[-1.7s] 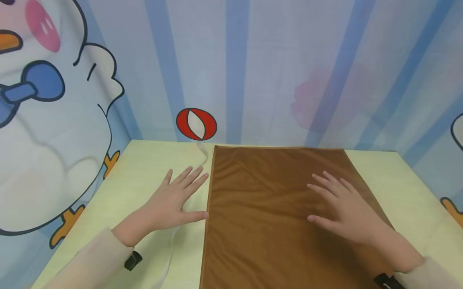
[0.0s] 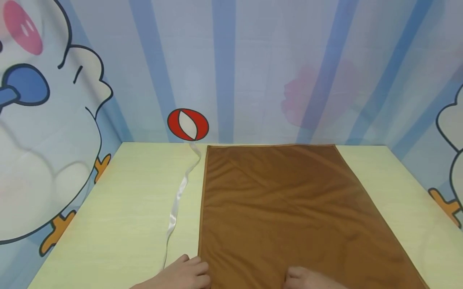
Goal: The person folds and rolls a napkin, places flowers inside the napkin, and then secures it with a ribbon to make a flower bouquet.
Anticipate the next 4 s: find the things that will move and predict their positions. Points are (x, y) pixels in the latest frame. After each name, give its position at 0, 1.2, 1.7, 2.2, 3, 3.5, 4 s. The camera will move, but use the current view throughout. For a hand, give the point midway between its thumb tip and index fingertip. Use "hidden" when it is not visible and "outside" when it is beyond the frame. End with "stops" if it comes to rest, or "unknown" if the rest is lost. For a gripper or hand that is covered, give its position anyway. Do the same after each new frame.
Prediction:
brown satin napkin: (288, 212) (290, 213) (291, 213) (295, 211) (303, 207) (307, 204) (311, 199)
left hand: (208, 282) (211, 257) (223, 227) (243, 198) (272, 160) (285, 149) (298, 140)

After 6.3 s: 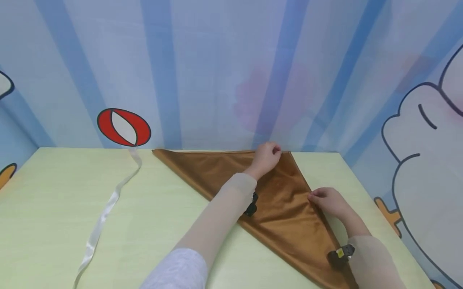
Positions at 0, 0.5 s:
left hand: (277, 150) (264, 148)

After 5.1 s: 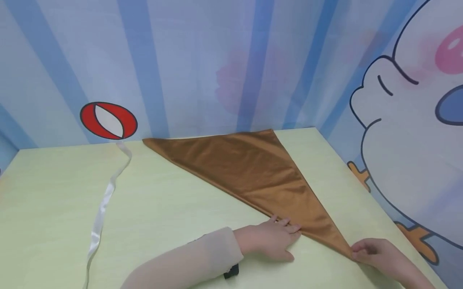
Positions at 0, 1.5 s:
left hand: (292, 238) (281, 229)

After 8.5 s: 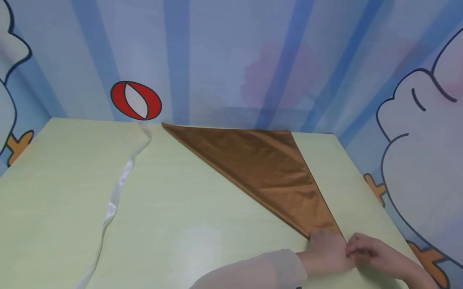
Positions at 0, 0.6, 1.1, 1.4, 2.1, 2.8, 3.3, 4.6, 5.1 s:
left hand: (338, 249) (332, 249) (332, 247) (331, 243) (326, 239) (326, 244) (323, 241) (320, 237) (318, 235)
right hand: (337, 247) (336, 244) (333, 245) (331, 242) (327, 238) (327, 238) (325, 234) (322, 231) (321, 232)

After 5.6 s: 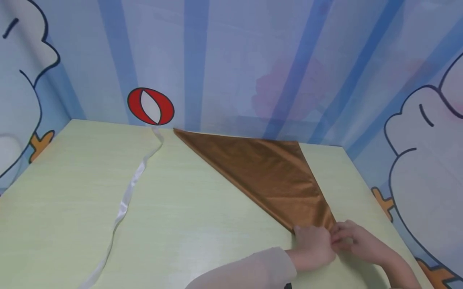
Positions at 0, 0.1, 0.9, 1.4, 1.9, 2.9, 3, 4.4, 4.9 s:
left hand: (321, 243) (321, 242) (318, 242) (318, 239) (314, 236) (313, 236) (312, 236) (308, 232) (304, 228)
right hand: (322, 238) (321, 236) (321, 237) (319, 234) (316, 230) (314, 230) (314, 230) (310, 224) (308, 222)

